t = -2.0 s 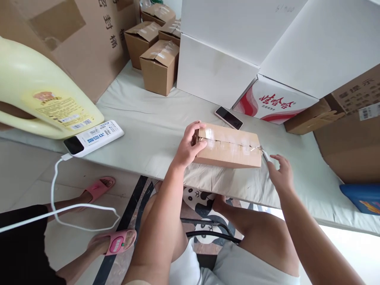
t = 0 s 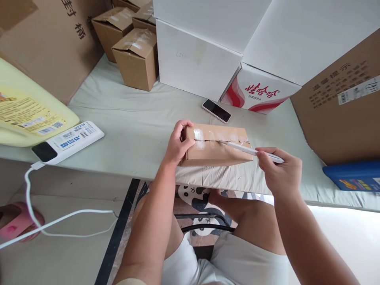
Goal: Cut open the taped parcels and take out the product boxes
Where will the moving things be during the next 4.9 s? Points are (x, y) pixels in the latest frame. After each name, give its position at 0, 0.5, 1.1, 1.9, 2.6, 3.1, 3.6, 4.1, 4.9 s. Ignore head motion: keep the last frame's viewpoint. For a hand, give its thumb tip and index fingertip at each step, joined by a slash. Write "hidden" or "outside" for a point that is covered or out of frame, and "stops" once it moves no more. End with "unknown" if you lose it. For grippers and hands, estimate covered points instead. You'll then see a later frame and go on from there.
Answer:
brown cardboard parcel: (216, 145) (217, 146) (232, 147) (239, 155) (227, 154) (230, 150) (227, 152) (232, 147) (276, 131)
white utility knife: (252, 152) (272, 164) (266, 160) stops
white and teal product box: hidden hidden (230, 153) (230, 153) (230, 153) (228, 147) (226, 140) (238, 133) (226, 141)
left hand: (193, 142)/(192, 128) (191, 132)/(182, 124) (194, 129)/(184, 136) (222, 139)/(212, 133) (266, 159)/(260, 173) (238, 152)/(242, 157) (221, 131)/(216, 135) (231, 142)/(222, 136) (202, 142)/(196, 130)
right hand: (258, 153)/(257, 154) (275, 170)/(271, 168) (279, 151)/(256, 168) (289, 169)/(262, 168) (240, 177)/(249, 135) (242, 173)/(253, 136) (243, 176)/(256, 140) (244, 172)/(257, 137) (261, 148)/(295, 141)

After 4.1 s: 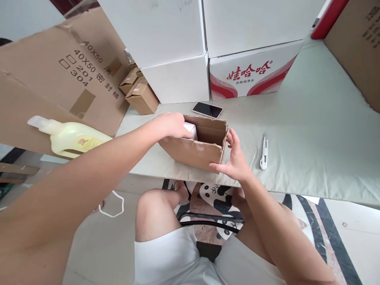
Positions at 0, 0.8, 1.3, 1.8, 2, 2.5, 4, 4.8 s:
brown cardboard parcel: (196, 143) (252, 114) (261, 106) (261, 106) (261, 106) (261, 106) (245, 105) (273, 107)
white and teal product box: (188, 131) (172, 141) (188, 146) (193, 138) (191, 141) (192, 115) (277, 68) (277, 68)
left hand: (192, 139)/(182, 136) (145, 146)/(152, 137) (171, 139)/(176, 141) unknown
right hand: (207, 165)/(228, 128) (238, 138)/(284, 118) (209, 158)/(217, 137) (211, 145)/(195, 156) (200, 155)/(209, 143) (195, 117)/(202, 108) (297, 103)/(303, 95) (324, 117)/(329, 120)

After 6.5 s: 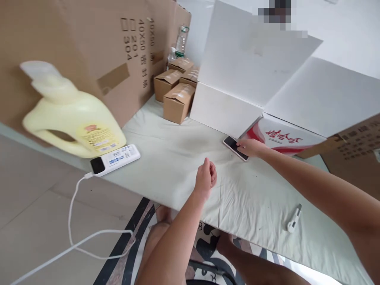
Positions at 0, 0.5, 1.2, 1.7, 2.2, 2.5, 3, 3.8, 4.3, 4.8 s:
white utility knife: (294, 219) (294, 219) (294, 219) (297, 214) (338, 232) outside (328, 240) (325, 243) (367, 271) (368, 258)
brown cardboard parcel: (179, 102) (178, 105) (213, 163) (244, 190) (255, 206) (257, 204) (255, 203) (256, 203) (260, 202) (262, 201)
left hand: (209, 154)/(212, 172) (192, 153)/(196, 170) (192, 157)/(183, 150) (220, 169)/(230, 160) (235, 191)/(239, 176) (235, 190)/(239, 166) (235, 189)/(239, 168) (236, 189)/(239, 168) (235, 188)/(238, 170) (235, 185)/(237, 168)
right hand: (236, 149)/(236, 146) (173, 113)/(176, 105) (237, 176)/(231, 166) (286, 213)/(286, 207) unknown

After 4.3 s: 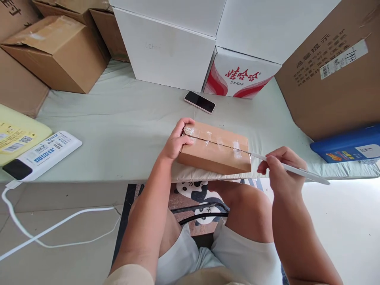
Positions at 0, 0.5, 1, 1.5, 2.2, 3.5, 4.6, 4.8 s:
white utility knife: (288, 168) (295, 158) (280, 155) (274, 150) (268, 143) (260, 149) (278, 140) (265, 140)
brown cardboard parcel: (214, 148) (215, 147) (216, 146) (211, 144) (213, 145) (219, 148) (229, 145) (225, 145)
left hand: (190, 143)/(192, 125) (190, 140)/(190, 123) (189, 140)/(188, 123) (189, 139)/(184, 123) (187, 133)/(183, 119) (198, 152)/(185, 133) (201, 148)/(195, 137) (200, 142)/(193, 134)
right hand: (264, 160)/(266, 163) (268, 154)/(270, 158) (259, 149)/(260, 156) (255, 142)/(255, 149) (260, 136)/(257, 136) (235, 147)/(232, 149) (272, 134)/(270, 131) (255, 137)/(257, 133)

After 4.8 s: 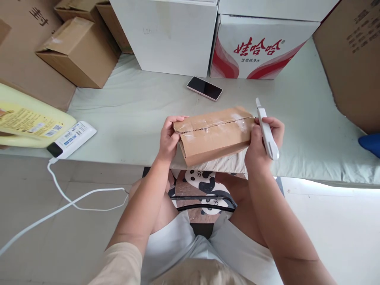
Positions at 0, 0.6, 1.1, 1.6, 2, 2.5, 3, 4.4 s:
white utility knife: (267, 131) (279, 129) (263, 126) stops
brown cardboard parcel: (215, 135) (210, 140) (208, 143) (211, 146) (219, 145) (225, 141) (236, 123) (282, 105)
yellow snack box: hidden (206, 136) (206, 136) (206, 136) (206, 136) (220, 144) outside (200, 124)
left hand: (182, 131)/(182, 124) (168, 116)/(173, 124) (175, 123)/(159, 139) (177, 146)/(191, 152) (197, 134)/(195, 138) (211, 150)/(220, 144) unknown
right hand: (254, 127)/(259, 122) (264, 125)/(267, 121) (259, 132)/(252, 135) (269, 176)/(230, 168) (255, 178)/(245, 168) (249, 169)/(247, 164) (253, 138)/(256, 142) (208, 140)/(214, 138)

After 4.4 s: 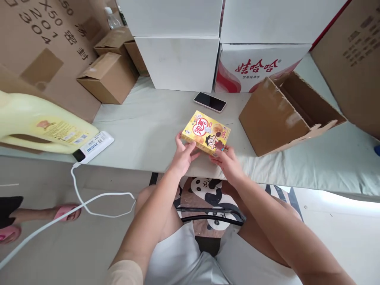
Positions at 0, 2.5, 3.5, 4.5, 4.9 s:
brown cardboard parcel: (286, 113) (286, 113) (361, 110) (302, 67) (302, 67)
yellow snack box: (205, 133) (293, 79) (293, 79) hidden hidden
left hand: (197, 140)/(186, 132) (210, 137)/(208, 132) (202, 141)/(201, 135) (202, 132)/(200, 130) (176, 132)/(178, 130)
right hand: (213, 147)/(219, 145) (306, 90)/(302, 91) outside unknown

